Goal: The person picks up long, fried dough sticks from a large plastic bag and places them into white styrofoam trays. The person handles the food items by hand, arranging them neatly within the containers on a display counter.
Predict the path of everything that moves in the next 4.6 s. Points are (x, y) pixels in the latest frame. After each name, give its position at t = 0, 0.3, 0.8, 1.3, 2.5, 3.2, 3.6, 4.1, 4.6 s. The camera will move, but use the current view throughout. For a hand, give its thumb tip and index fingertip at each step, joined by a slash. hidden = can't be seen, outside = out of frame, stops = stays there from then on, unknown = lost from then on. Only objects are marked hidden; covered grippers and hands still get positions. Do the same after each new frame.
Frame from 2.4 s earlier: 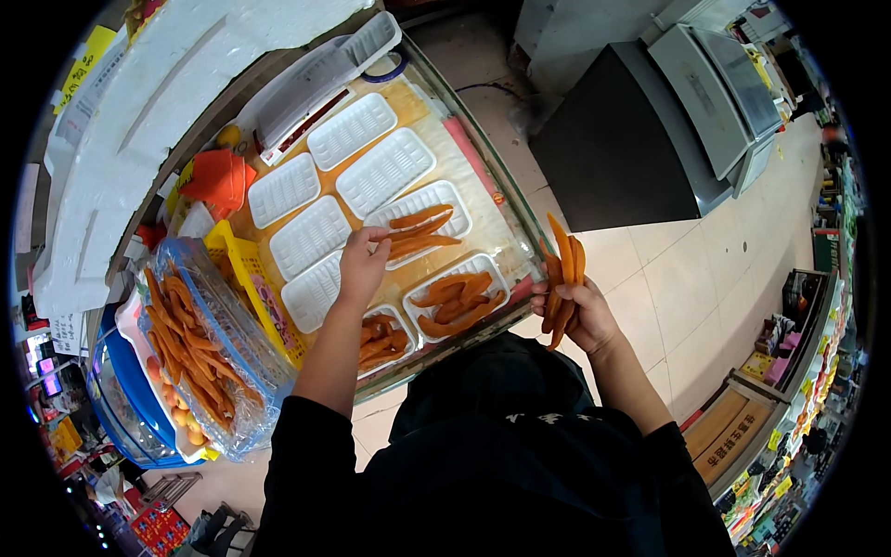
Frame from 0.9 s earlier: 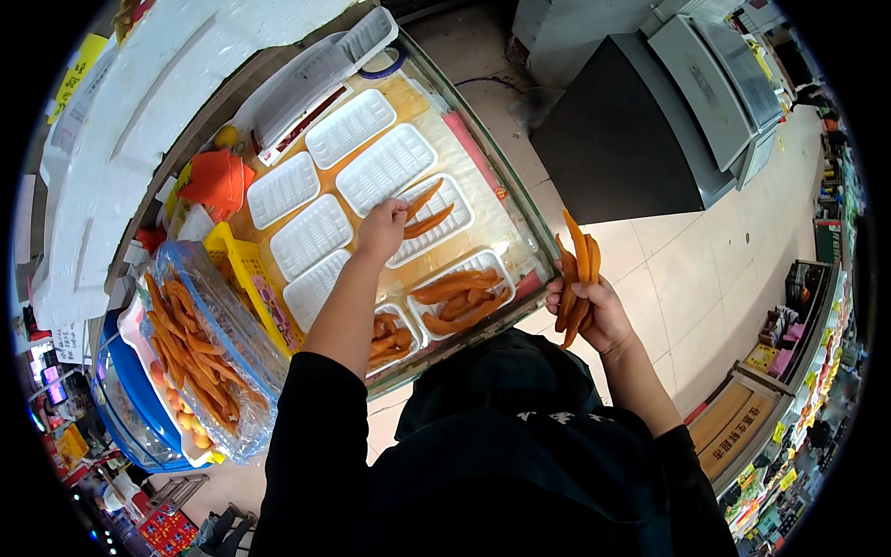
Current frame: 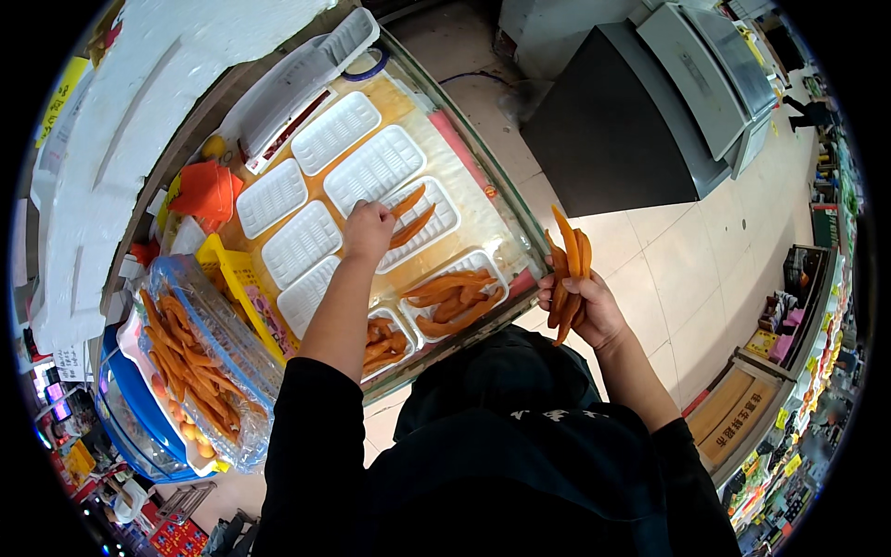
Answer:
bunch of orange dough sticks: (569, 274) (571, 275) (572, 276) (571, 275) (568, 279) (568, 281) (565, 280) (541, 269) (555, 271)
small bunch of orange dough sticks: hidden hidden hidden hidden hidden hidden hidden (520, 271) (477, 286)
left hand: (387, 216)/(384, 216) (381, 217)/(380, 215) (384, 218)/(384, 215) (387, 217)/(384, 218) (434, 297)/(435, 289) (428, 290)/(424, 285) (428, 282)/(425, 282) (523, 308)/(502, 288) (465, 312)/(458, 291)
right hand: (566, 280)/(550, 258) (567, 281)/(551, 258) (567, 280)/(550, 258) (568, 281)/(551, 258) (566, 285)/(545, 263) (567, 285)/(545, 264) (563, 285)/(544, 267) (539, 270)/(515, 249) (542, 275)/(532, 259)

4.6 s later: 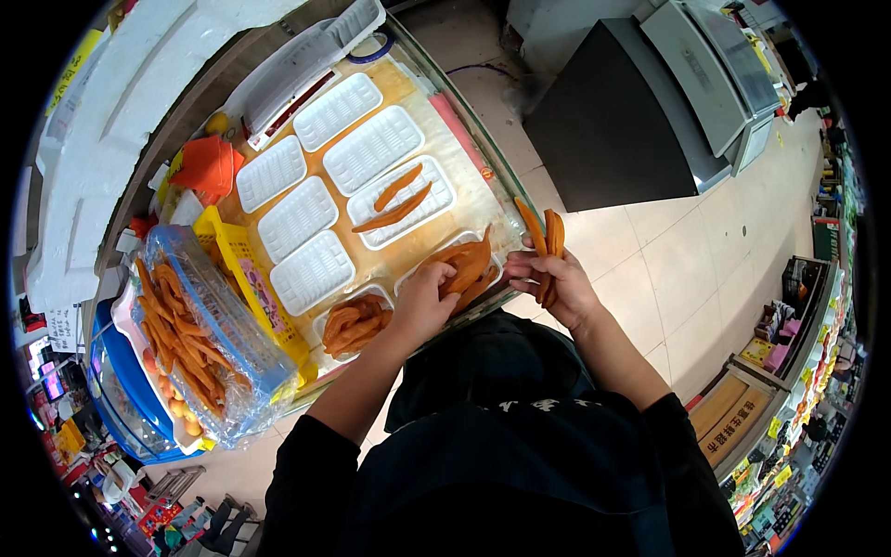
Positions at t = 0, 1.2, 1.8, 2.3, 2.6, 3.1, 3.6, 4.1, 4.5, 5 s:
bunch of orange dough sticks: (548, 253) (509, 247) (494, 238) (531, 235) (521, 249) (476, 277) (489, 231) (375, 287) (331, 359) (288, 334)
small bunch of orange dough sticks: (469, 266) (456, 276) (447, 277) (460, 273) (462, 271) (453, 275) (442, 281) stops
flat orange dough stick: hidden hidden hidden hidden hidden (446, 266) (353, 295) (311, 316) (310, 392) (271, 366)
left hand: (457, 292)/(450, 271) (431, 295)/(436, 269) (421, 298)/(417, 280) (450, 309)/(432, 261) (451, 303)/(430, 260) (441, 271)/(440, 260) (329, 314)/(327, 297) (292, 334)/(289, 314) (298, 406)/(291, 384) (249, 440)/(246, 425)
right hand: (535, 256)/(526, 240) (493, 251)/(487, 242) (479, 253)/(480, 243) (517, 256)/(517, 244) (509, 272)/(507, 263) (472, 307)/(460, 297) (472, 245)/(459, 234) (358, 311)/(360, 291) (329, 384)/(326, 370) (293, 363)/(286, 352)

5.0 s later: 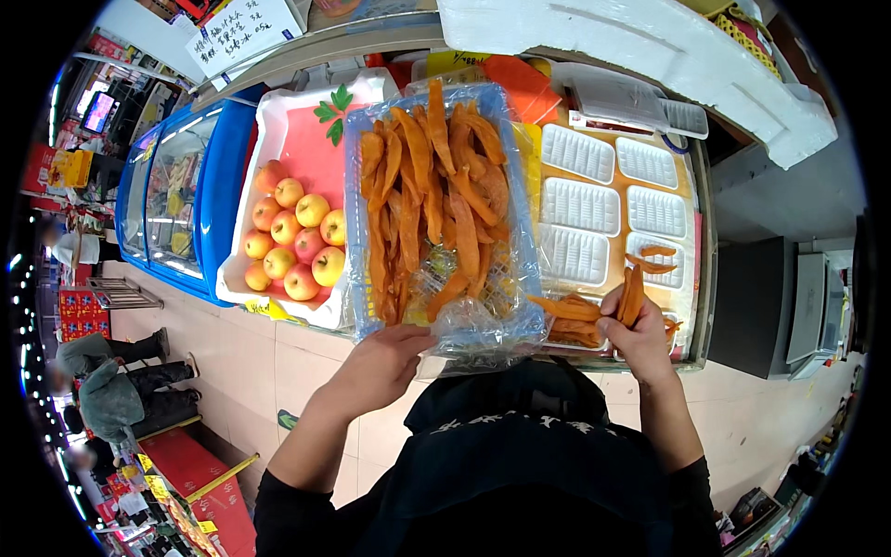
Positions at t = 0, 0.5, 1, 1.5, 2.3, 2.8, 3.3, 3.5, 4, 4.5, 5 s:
bunch of orange dough sticks: (631, 299) (599, 279) (519, 264) (476, 243) hidden hidden hidden hidden hidden hidden hidden
flat orange dough stick: (568, 309) (538, 294) (500, 289) (446, 290) (446, 290) hidden hidden hidden hidden hidden hidden
thick orange dough stick: hidden hidden (372, 238) (369, 172) (388, 221) hidden hidden hidden hidden hidden hidden
broad orange dough stick: hidden hidden hidden hidden (476, 217) (457, 200) (492, 153) stops
left hand: (414, 355)/(432, 338) (404, 275)/(391, 255) (363, 251)/(363, 229) (334, 189)/(340, 173) (369, 249)/(361, 225) (448, 278)/(433, 230) (404, 261)/(376, 240) (402, 254)/(381, 226) (413, 290)/(410, 274) (399, 271)/(387, 247) (415, 253)/(400, 231)
right hand: (598, 322)/(606, 310) (572, 299)/(575, 290) (521, 285)/(527, 264) (500, 271)/(486, 232) (494, 248)/(487, 210) (454, 185)/(452, 180) (490, 153)/(502, 117) (496, 154)/(495, 128) (409, 265)/(398, 259) (449, 275)/(443, 265) (434, 256)/(431, 242)

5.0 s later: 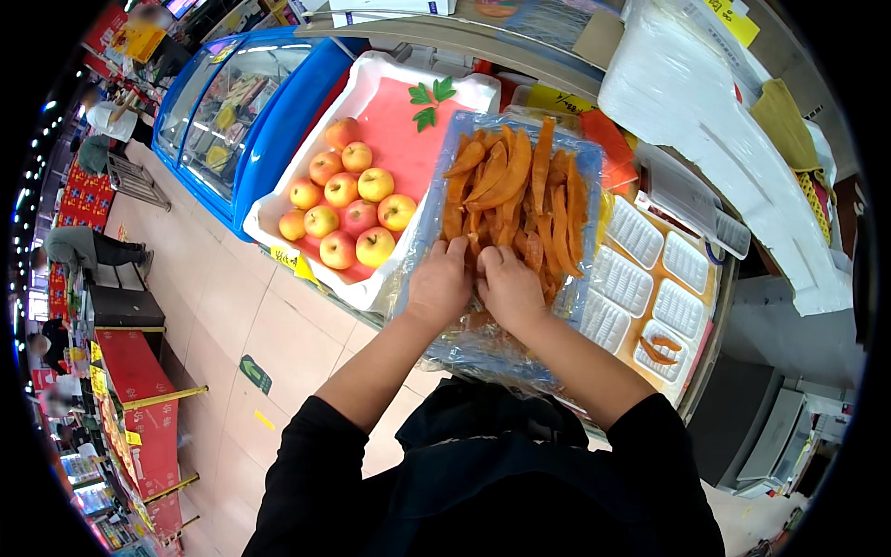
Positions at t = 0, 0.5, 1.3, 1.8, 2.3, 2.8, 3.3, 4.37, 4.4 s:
thin orange dough stick: hidden hidden (486, 231) (518, 221) (504, 262) (506, 262) (506, 255) stops
left hand: (466, 269)/(459, 242) (460, 268)/(451, 246) (464, 241)/(465, 227) (452, 268)/(455, 254) (457, 263)/(451, 228) (463, 272)/(462, 237) (456, 270)/(456, 229) (463, 279)/(465, 218) (462, 279)/(463, 219)
right hand: (484, 279)/(488, 266) (563, 232)/(563, 210) (495, 230)/(502, 209) (569, 233)/(574, 228) (536, 303)/(540, 301) stops

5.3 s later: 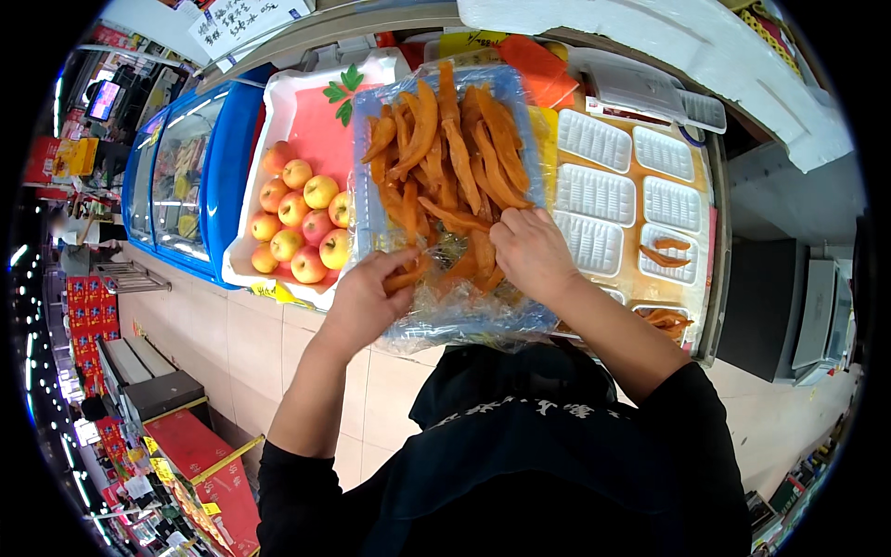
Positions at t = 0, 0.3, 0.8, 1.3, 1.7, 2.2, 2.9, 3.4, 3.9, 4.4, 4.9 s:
tapered orange dough stick: (404, 281) (353, 298) (499, 283) (588, 252) (552, 253) (583, 254) stops
narrow orange dough stick: hidden (348, 285) (513, 257) (601, 235) (568, 238) (606, 221) (681, 325) (690, 323) (693, 316) (693, 316) hidden
stubby orange dough stick: hidden (330, 259) (445, 230) (399, 236) (395, 243) (398, 233) (421, 225) (417, 233) (479, 252) (581, 326) (584, 241)
left hand: (404, 287)/(408, 252) (343, 268)/(332, 240) (445, 249)/(436, 213) (386, 250)/(386, 225) (381, 256)/(383, 231) (382, 242)/(386, 217) (399, 235)/(406, 213) (398, 244)/(403, 218) (450, 274)/(459, 238) (533, 343)/(542, 314) (409, 291)/(397, 266)
right hand: (507, 245)/(507, 244) (504, 249)/(503, 247) (522, 265)/(502, 243) (594, 250)/(591, 239) (556, 253)/(553, 242) (585, 231)/(585, 224) (671, 323)/(666, 317) (667, 325)/(672, 325) (664, 319)/(663, 314) (573, 330)/(570, 312) (586, 247)/(584, 236)

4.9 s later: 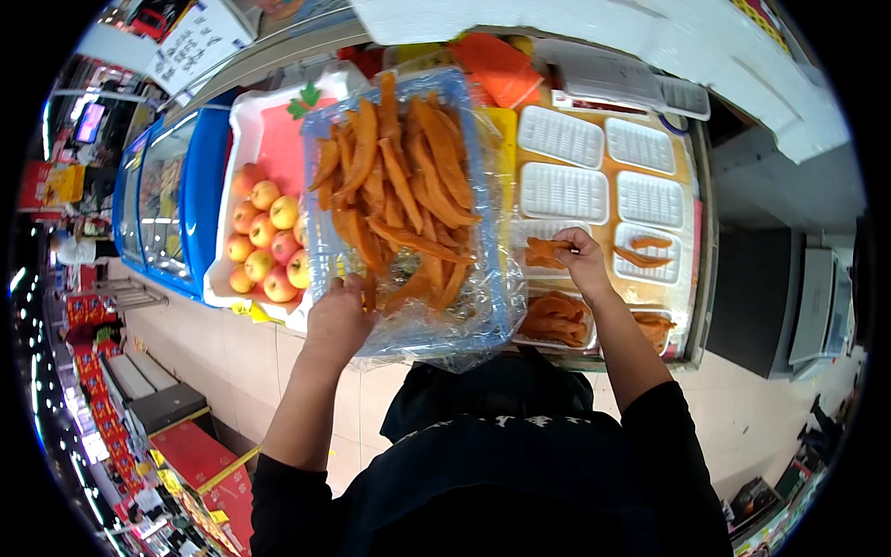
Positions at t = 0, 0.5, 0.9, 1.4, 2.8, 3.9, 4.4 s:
curved orange dough stick: (369, 290) (378, 279) (364, 277) (338, 286) (485, 254) (470, 257) (424, 313)
small orange dough piece: hidden hidden hidden hidden hidden (285, 329) (384, 329)
left hand: (370, 308)/(356, 284) (382, 288)/(364, 274) (374, 295)/(366, 280) (348, 287)/(335, 262) (370, 319)/(367, 299) (272, 341)/(268, 338) (389, 308)/(389, 289)
right hand: (555, 250)/(552, 238) (549, 235)/(548, 219) (418, 308)/(402, 287) (422, 353)/(401, 332) (495, 264)/(455, 263) (474, 277)/(443, 266) (430, 338)/(413, 295)

